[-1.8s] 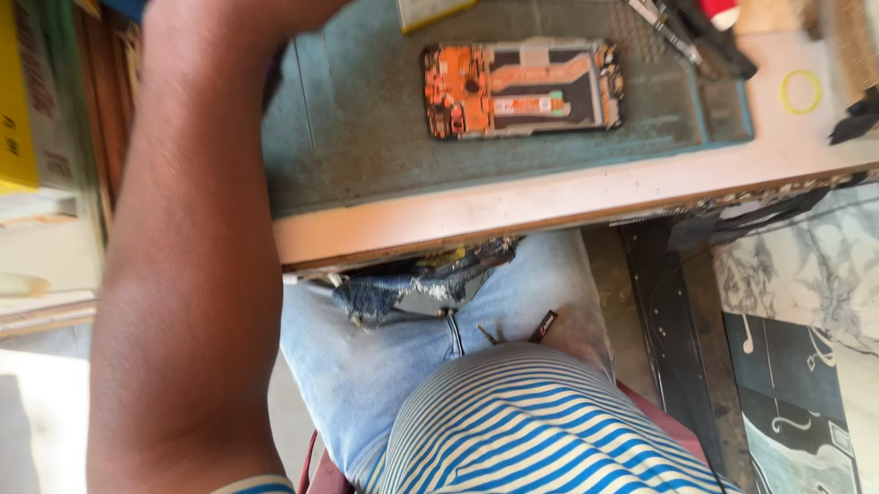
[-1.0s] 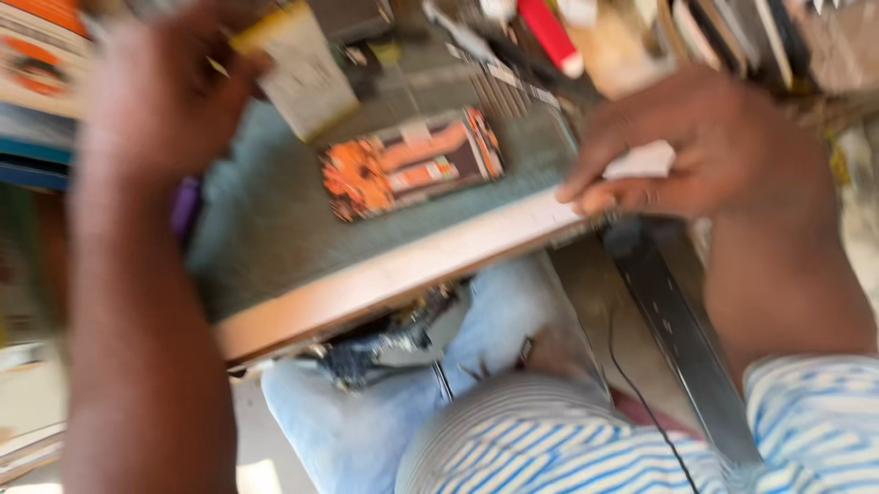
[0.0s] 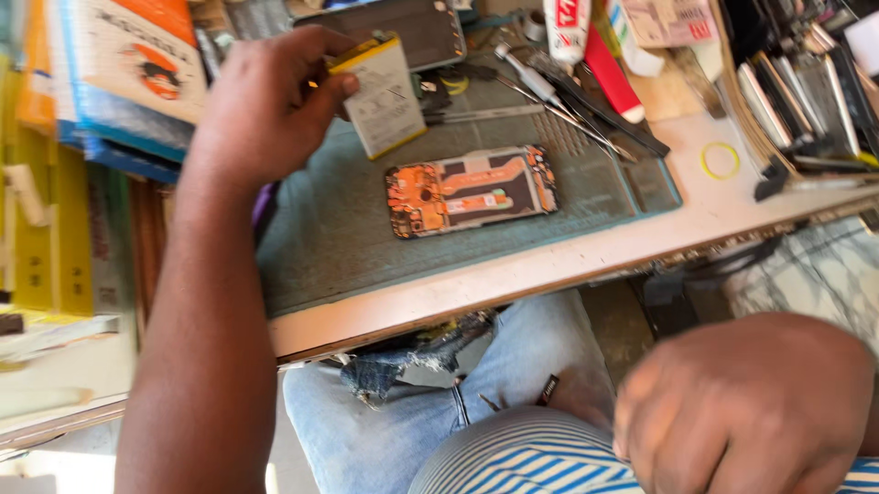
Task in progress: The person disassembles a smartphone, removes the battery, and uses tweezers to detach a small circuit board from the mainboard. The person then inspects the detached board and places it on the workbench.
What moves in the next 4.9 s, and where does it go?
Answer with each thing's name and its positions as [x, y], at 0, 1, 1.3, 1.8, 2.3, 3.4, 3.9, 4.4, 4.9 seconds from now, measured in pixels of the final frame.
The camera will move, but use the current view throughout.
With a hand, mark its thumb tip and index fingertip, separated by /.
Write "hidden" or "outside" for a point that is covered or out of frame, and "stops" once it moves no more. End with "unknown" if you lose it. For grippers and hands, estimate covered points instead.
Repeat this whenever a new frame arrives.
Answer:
silver and yellow phone battery: [380, 99] [372, 98] [374, 96] [394, 85] [397, 94] stops
left hand: [351, 79]/[344, 47] [327, 98]/[338, 61] [330, 101]/[340, 52] [349, 81]/[359, 37] [355, 91]/[364, 35] [349, 96]/[362, 46] [348, 98]/[363, 45] [345, 96]/[362, 42] [359, 100]/[357, 43]
right hand: outside/[762, 461] [451, 77]/[460, 70] [443, 85]/[440, 69] [435, 90]/[436, 86] [435, 99]/[448, 101] [433, 100]/[441, 98] [431, 101]/[442, 99] [434, 100]/[440, 93] [430, 98]/[443, 92]

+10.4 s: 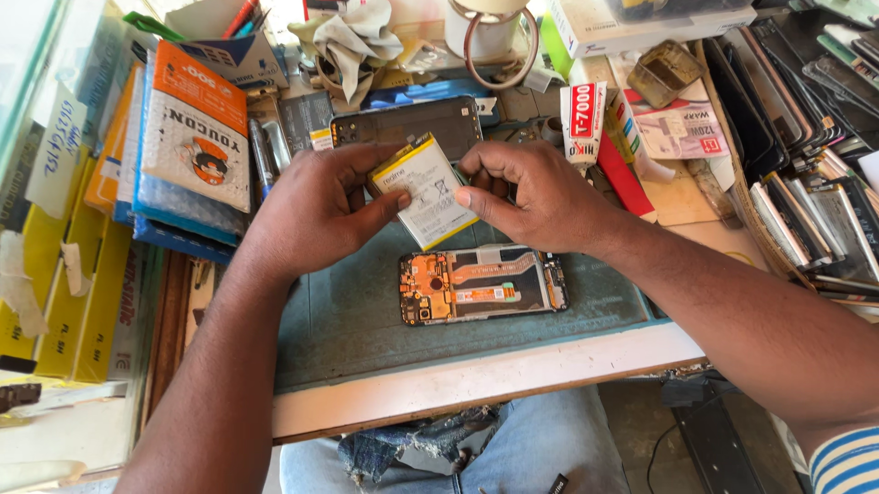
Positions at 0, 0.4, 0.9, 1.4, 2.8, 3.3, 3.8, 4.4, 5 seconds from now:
silver and yellow phone battery: [426, 192] [426, 183] [423, 183] [419, 186] [424, 194] [423, 195] [424, 197] [411, 174] [342, 180]
left hand: [403, 203]/[396, 155] [398, 188]/[397, 142] [398, 184]/[392, 147] [392, 179]/[380, 164] [401, 161]/[393, 155] [396, 158]/[388, 153] [392, 167]/[390, 160] [370, 156]/[364, 150] [317, 136]/[309, 138]
right hand: [458, 198]/[467, 190] [461, 193]/[467, 185] [460, 193]/[463, 181] [457, 198]/[451, 172] [459, 205]/[461, 188] [457, 205]/[457, 185] [458, 207]/[457, 186] [462, 184]/[455, 156] [474, 155]/[471, 138]

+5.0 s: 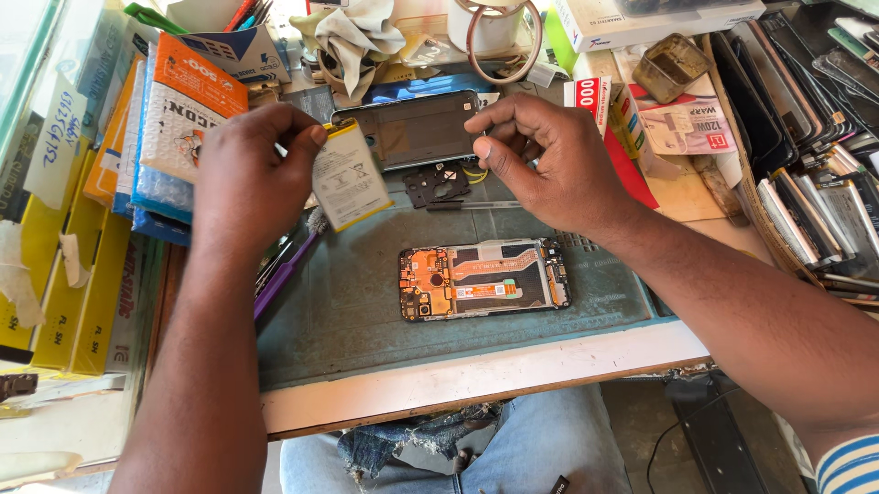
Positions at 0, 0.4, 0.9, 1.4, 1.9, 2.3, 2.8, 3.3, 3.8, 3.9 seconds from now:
silver and yellow phone battery: [346, 174] [357, 181] [360, 184] [378, 184] stops
left hand: [321, 129]/[313, 132] [344, 155]/[328, 140] [356, 186]/[325, 131] [373, 171]/[356, 136] [382, 179]/[378, 169] [390, 253]/[380, 233] [384, 232]/[374, 218] [381, 214]/[386, 202] [398, 210]/[393, 197] [401, 214]/[393, 202]
right hand: [479, 149]/[476, 132] [466, 195]/[463, 185] [478, 256]/[465, 229] [471, 259]/[476, 236] [507, 172]/[511, 159] [521, 171]/[534, 159] [543, 167]/[554, 156] [626, 78]/[629, 72] [643, 52]/[647, 47] [616, 42]/[624, 48]

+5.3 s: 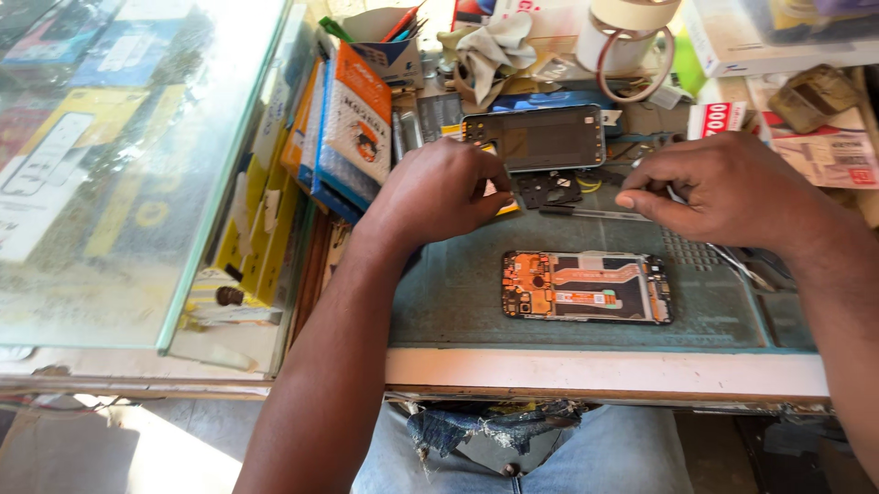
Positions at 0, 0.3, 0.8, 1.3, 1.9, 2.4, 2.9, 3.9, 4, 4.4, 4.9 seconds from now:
left hand: [502, 199]/[501, 191] [507, 200]/[503, 192] [513, 202]/[504, 192] [520, 203]/[513, 195] [516, 200]/[509, 191] [535, 232]/[520, 212] [522, 345]/[518, 248] [500, 317]/[521, 236] [499, 318]/[524, 235] [498, 325]/[529, 238] [498, 330]/[536, 240]
right hand: [626, 207]/[633, 195] [632, 200]/[635, 187] [654, 179]/[661, 172] outside outside [774, 110]/[828, 49] [857, 136]/outside [773, 310]/outside [769, 312]/outside [776, 329]/outside [701, 390]/[738, 383]

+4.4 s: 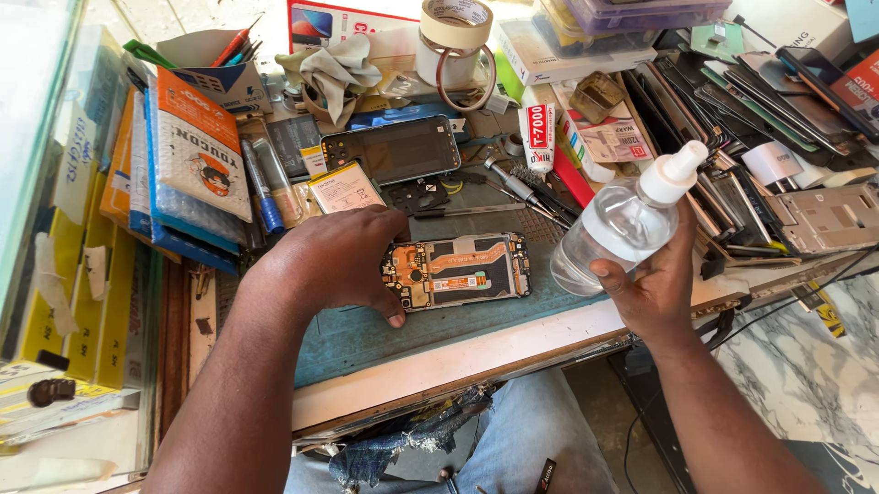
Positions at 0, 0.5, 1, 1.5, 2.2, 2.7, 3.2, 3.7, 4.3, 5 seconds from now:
opened smartphone with orange circuitry: [455, 272] [456, 271] [463, 277] [477, 278] [478, 277] [470, 276] [463, 272] [460, 280] [466, 279] [468, 262]
left hand: [390, 328]/[402, 239] [391, 333]/[409, 239] [442, 268]/[431, 256] [447, 266]/[442, 264] [433, 273]/[441, 266] [423, 274]/[431, 263] [421, 260]/[423, 251] [428, 207]/[421, 244] [431, 213]/[426, 268] [423, 319]/[447, 230]
right hand: [602, 270]/[667, 184] [565, 334]/[587, 319] [512, 323]/[520, 316] [545, 311]/[561, 263] [540, 299]/[548, 252] [529, 306]/[546, 247] [516, 321]/[548, 243] [530, 311]/[525, 286] [540, 302]/[528, 280] [530, 313]/[530, 281]

